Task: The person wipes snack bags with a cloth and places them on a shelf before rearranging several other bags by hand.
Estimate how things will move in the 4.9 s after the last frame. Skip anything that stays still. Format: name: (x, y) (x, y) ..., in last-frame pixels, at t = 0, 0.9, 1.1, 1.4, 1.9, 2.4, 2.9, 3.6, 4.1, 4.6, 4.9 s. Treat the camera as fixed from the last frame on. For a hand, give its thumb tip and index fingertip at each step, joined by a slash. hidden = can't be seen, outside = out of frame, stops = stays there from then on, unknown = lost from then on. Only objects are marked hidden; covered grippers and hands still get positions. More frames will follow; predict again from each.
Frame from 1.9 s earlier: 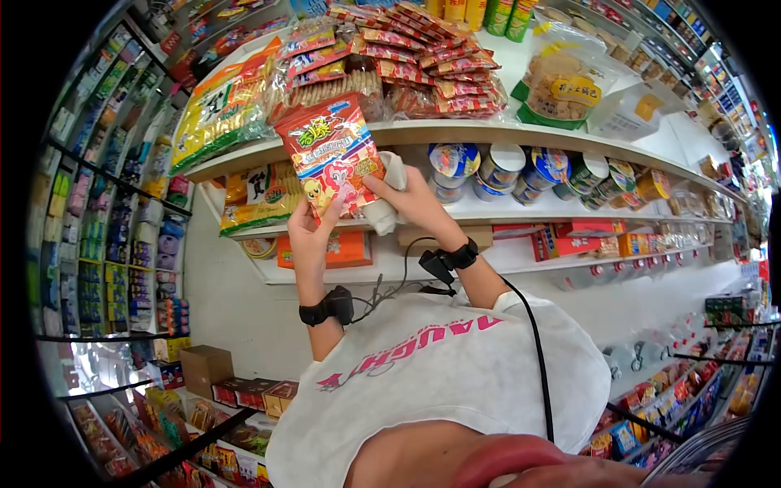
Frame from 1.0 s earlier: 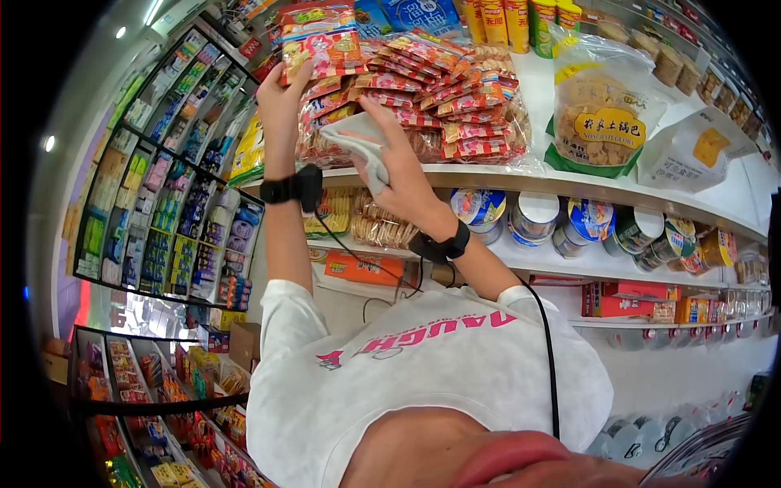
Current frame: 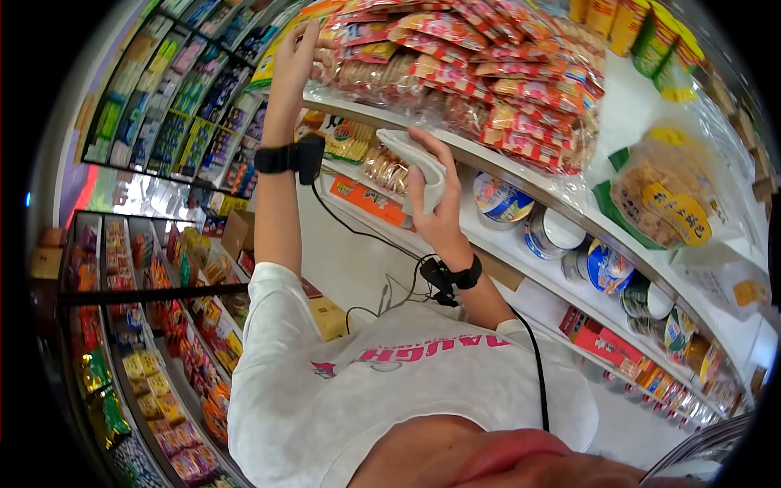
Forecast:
grey cleaning cloth: (417, 166) (303, 447) (317, 469) (319, 474) outside outside (315, 487) outside outside (302, 476) (290, 452)
red snack bag: hidden outside outside outside outside outside outside outside outside outside (299, 483)
left hand: (316, 24)/(323, 27) (306, 478)/(305, 472) outside outside outside outside outside outside outside outside (296, 483)/(295, 476)
right hand: (412, 169)/(411, 143) (289, 445)/(293, 441) (301, 468)/(305, 465) (304, 473)/(311, 472) outside outside outside/(312, 485) outside outside (306, 483)/(307, 477) (293, 457)/(292, 450)

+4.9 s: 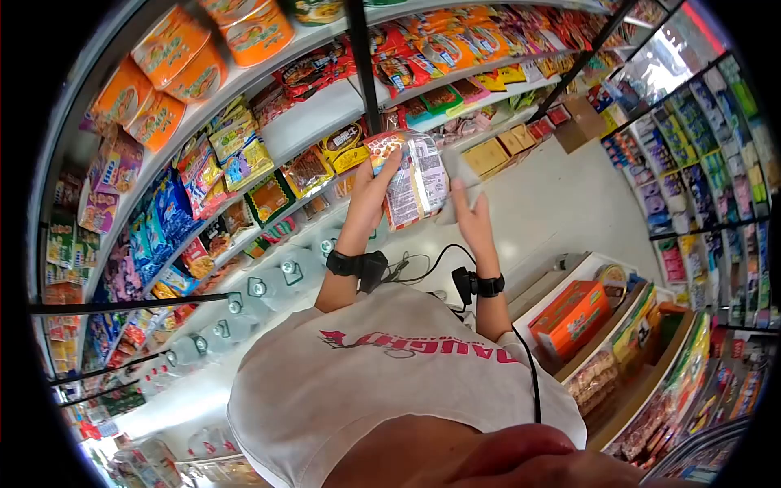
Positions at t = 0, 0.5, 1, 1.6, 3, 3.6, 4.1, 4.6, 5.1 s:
grey cleaning cloth: (456, 177) (542, 209) (527, 198) (401, 159) (591, 306) (622, 374) (623, 402) (631, 364) (631, 375)
red snack bag: (410, 178) (508, 231) (479, 207) (381, 180) (594, 292) (622, 372) (647, 366) (666, 332) (679, 357)
left hand: (397, 154)/(401, 147) (495, 198)/(493, 192) (468, 166)/(474, 171) (402, 158)/(429, 159) (579, 263)/(580, 261) (620, 347)/(617, 349) (647, 338)/(642, 349) (649, 325)/(646, 326) (662, 350)/(658, 354)
right hand: (453, 184)/(453, 175) (529, 214)/(524, 202) (509, 203)/(514, 190) (396, 175)/(418, 143) (591, 295)/(593, 282) (611, 374)/(621, 370) (620, 406)/(622, 400) (647, 358)/(640, 356) (642, 369)/(634, 370)

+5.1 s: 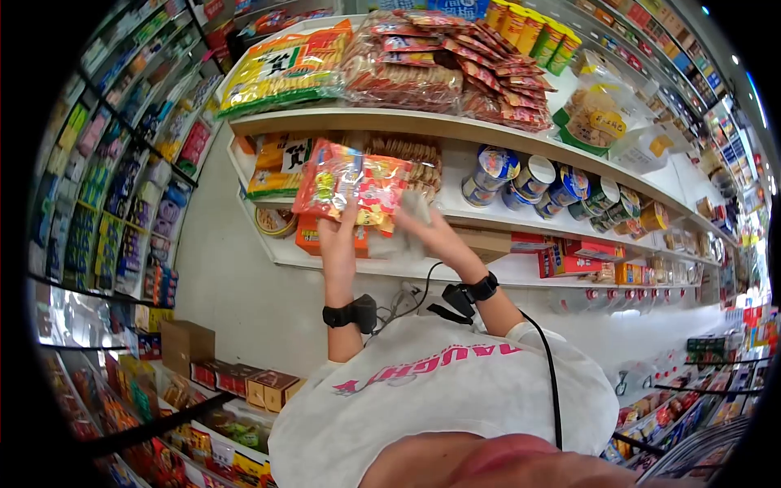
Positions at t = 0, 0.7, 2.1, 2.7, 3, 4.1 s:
grey cleaning cloth: (414, 215) (510, 62) (381, 119) (449, 482) outside outside
red snack bag: (353, 185) (426, 29) hidden hidden hidden hidden
left hand: (351, 200)/(352, 192) (421, 40)/(410, 26) (517, 103)/(518, 96) (581, 476)/(578, 481) outside outside
right hand: (400, 212)/(395, 205) (510, 66)/(501, 57) (399, 119)/(385, 120) (449, 483)/(436, 479) outside outside

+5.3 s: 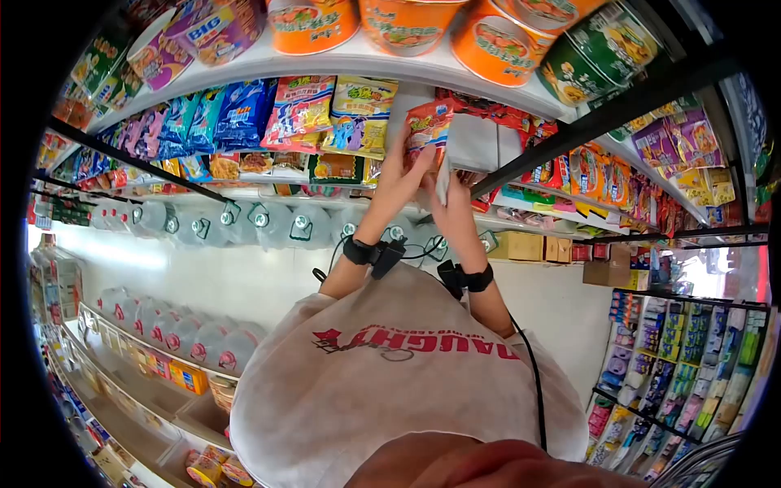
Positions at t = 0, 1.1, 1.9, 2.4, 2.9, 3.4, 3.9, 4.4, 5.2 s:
grey cleaning cloth: (443, 178) (513, 243) (580, 361) (576, 377) (561, 373) (536, 389) (540, 406) (523, 460) outside
red snack bag: (427, 137) (468, 229) (559, 368) (589, 372) (582, 336) (552, 346) (578, 376) (561, 445) outside
left hand: (432, 150)/(410, 125) (468, 234)/(469, 198) (555, 363)/(565, 341) (575, 384)/(583, 358) (575, 320)/(581, 333) (556, 332)/(558, 326) (563, 382)/(564, 373) (552, 447)/(557, 436) (535, 483)/(538, 479)
right hand: (426, 187)/(434, 164) (498, 259)/(495, 243) (569, 369)/(573, 357) (549, 388)/(578, 377) (532, 377)/(563, 365) (541, 368)/(543, 363) (559, 400)/(556, 389) (530, 460)/(528, 452) outside

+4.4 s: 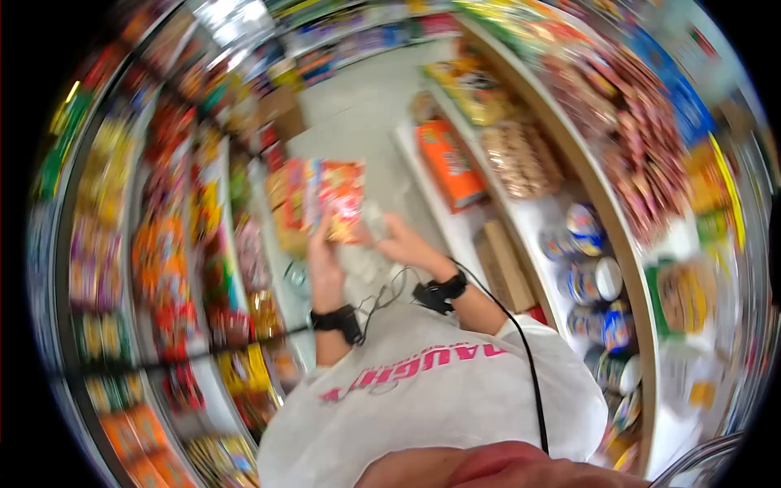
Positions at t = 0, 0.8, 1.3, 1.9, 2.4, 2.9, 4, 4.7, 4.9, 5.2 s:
grey cleaning cloth: (372, 232) (523, 138) (496, 157) (595, 226) (680, 248) (652, 224) (646, 229) stops
red snack bag: (317, 201) (440, 130) (463, 117) (452, 82) (494, 97) (491, 100) (486, 95) (504, 105) (510, 107) (512, 98)
red snack bag: hidden hidden hidden hidden hidden (676, 168) (674, 158) (689, 165) (705, 167) (580, 73)
left hand: (330, 209)/(328, 196) (443, 137)/(443, 128) (448, 109)/(459, 114) (445, 75)/(452, 77) (491, 93)/(493, 93) (489, 97)/(492, 96) (479, 88)/(486, 91) (498, 93)/(505, 97) (502, 89)/(515, 99) (495, 66)/(519, 81)
right hand: (360, 231)/(360, 229) (501, 146)/(519, 129) (483, 147)/(489, 147) (602, 249)/(599, 238) (653, 245)/(668, 249) (660, 212)/(669, 214) (676, 170)/(690, 164) (698, 183)/(704, 183) (702, 185)/(710, 184) (588, 111)/(595, 103)

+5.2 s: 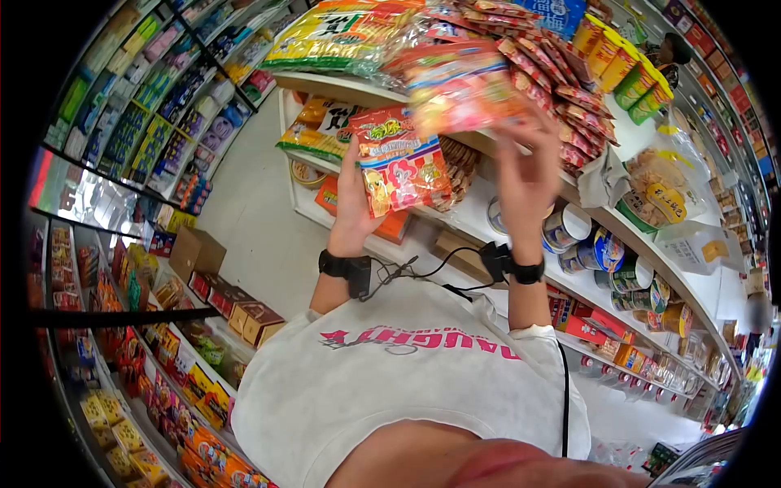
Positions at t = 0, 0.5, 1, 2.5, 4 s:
red snack bag: (400, 161) (342, 169) (318, 179) (273, 235) (274, 182)
red snack bag: (461, 88) (344, 162) (320, 176) hidden hidden
red snack bag: hidden (499, 1) (481, 7) (271, 227) (277, 181)
left hand: (359, 140)/(393, 132) (337, 169)/(341, 155) (316, 184)/(315, 168) (268, 234)/(277, 214) (263, 193)/(273, 178)
right hand: (498, 139)/(504, 126) (428, 137)/(430, 113) (497, 25)/outside (279, 225)/(292, 181) (494, 26)/(489, 12)

